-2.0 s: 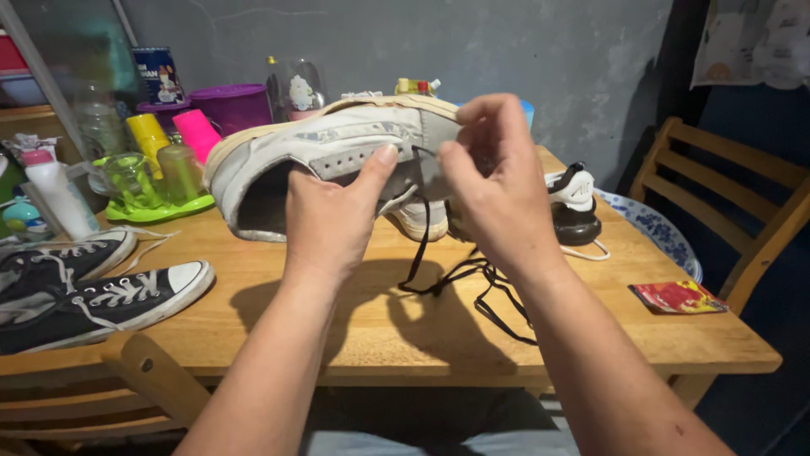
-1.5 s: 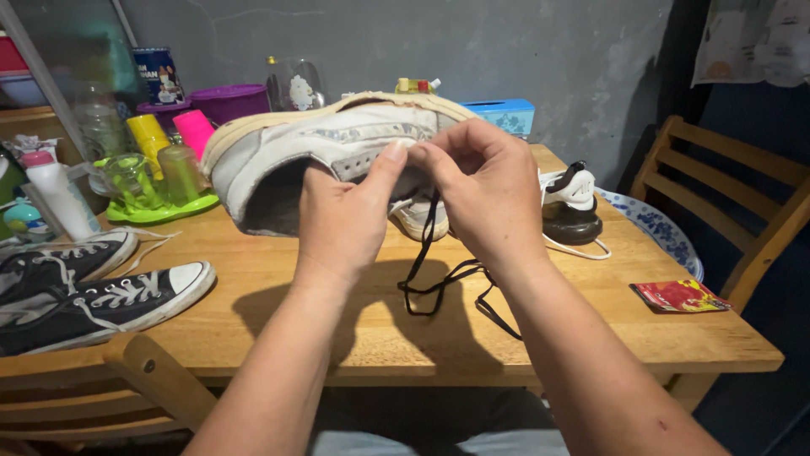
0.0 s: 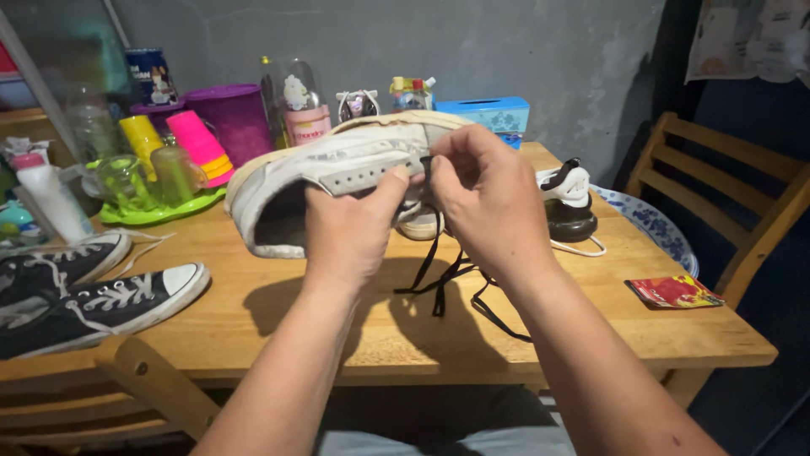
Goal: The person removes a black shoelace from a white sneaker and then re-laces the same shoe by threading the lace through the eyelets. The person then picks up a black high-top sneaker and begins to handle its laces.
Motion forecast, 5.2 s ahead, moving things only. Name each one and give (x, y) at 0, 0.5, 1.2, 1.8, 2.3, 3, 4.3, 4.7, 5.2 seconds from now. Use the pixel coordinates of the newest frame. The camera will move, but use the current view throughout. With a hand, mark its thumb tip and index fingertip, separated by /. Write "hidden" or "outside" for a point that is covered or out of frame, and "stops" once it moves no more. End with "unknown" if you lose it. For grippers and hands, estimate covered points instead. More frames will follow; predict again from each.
white and grey canvas sneaker: (358, 171) (350, 163) (335, 157) (361, 134) (350, 138) (349, 136) (358, 154) (360, 156) (339, 147)
black shoelace: (449, 272) (444, 275) (463, 273) (468, 299) (473, 305) (473, 296) (468, 307) (469, 309) (498, 295)
left hand: (401, 169)/(400, 151) (399, 154)/(388, 129) (361, 135)/(350, 109) (402, 177)/(392, 154) (386, 176)/(396, 142) (400, 161)/(392, 141) (391, 160)/(372, 128) (397, 162)/(395, 124) (376, 152)/(389, 149)
right hand: (437, 157)/(442, 162) (426, 156)/(430, 157) (446, 144)/(455, 134) (445, 142)/(439, 162) (405, 171)/(426, 161) (416, 170)/(433, 158) (413, 179)/(408, 168) (418, 176)/(418, 154) (538, 118)/(554, 94)

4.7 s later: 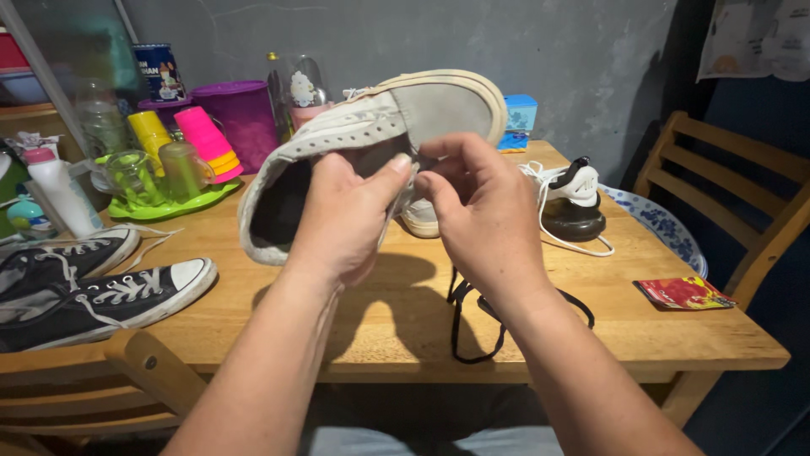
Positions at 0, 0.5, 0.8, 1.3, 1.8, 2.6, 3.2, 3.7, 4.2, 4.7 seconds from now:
white and grey canvas sneaker: (367, 152) (347, 143) (349, 159) (347, 243) (332, 273) (332, 273) (327, 287) (347, 284) (350, 275) (365, 217)
black shoelace: (475, 308) (503, 294) (506, 295) (487, 316) (455, 231) (357, 198) (320, 256) (347, 257) (350, 251) (364, 193)
left hand: (403, 159)/(401, 122) (382, 150)/(395, 146) (376, 164)/(373, 123) (345, 189)/(362, 199) (419, 196)/(398, 193) (348, 207)/(357, 196) (317, 268)/(321, 273) (318, 258)/(335, 245) (354, 291)/(339, 291) (376, 219)/(364, 220)
right hand: (424, 173)/(424, 151) (546, 116)/(563, 92) (501, 163)/(498, 158) (467, 298)/(474, 265) (455, 183)/(449, 183) (351, 198)/(350, 185) (337, 241)/(331, 229) (354, 236)/(348, 214) (357, 287)/(377, 255) (383, 223)/(396, 185)

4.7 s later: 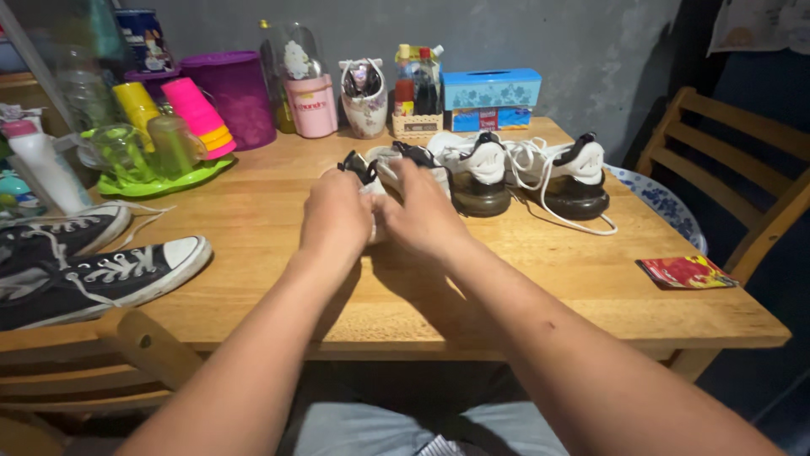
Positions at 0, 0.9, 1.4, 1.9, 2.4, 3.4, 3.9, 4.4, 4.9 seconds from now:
white and grey canvas sneaker: (358, 193) (340, 162) stops
black shoelace: (356, 166) (360, 149) stops
black canvas sneaker with white laces: (99, 282) (99, 282) (298, 218) (307, 208) (315, 187) (401, 221) (405, 243) (394, 246) (395, 174)
left hand: (371, 196)/(358, 197) (302, 222)/(307, 185) (307, 229)/(280, 211) (334, 234)/(296, 198) (335, 196)/(316, 164) (420, 239)/(409, 203) (401, 223)/(405, 231) (380, 222)/(388, 206) (371, 191)/(353, 165)
right hand: (379, 200)/(392, 160) (359, 233)/(373, 185) (353, 229)/(370, 183) (356, 228)/(376, 185) (358, 224)/(371, 178) (419, 271)/(410, 204) (418, 248)/(414, 226) (421, 247)/(418, 228) (404, 233)/(408, 196)

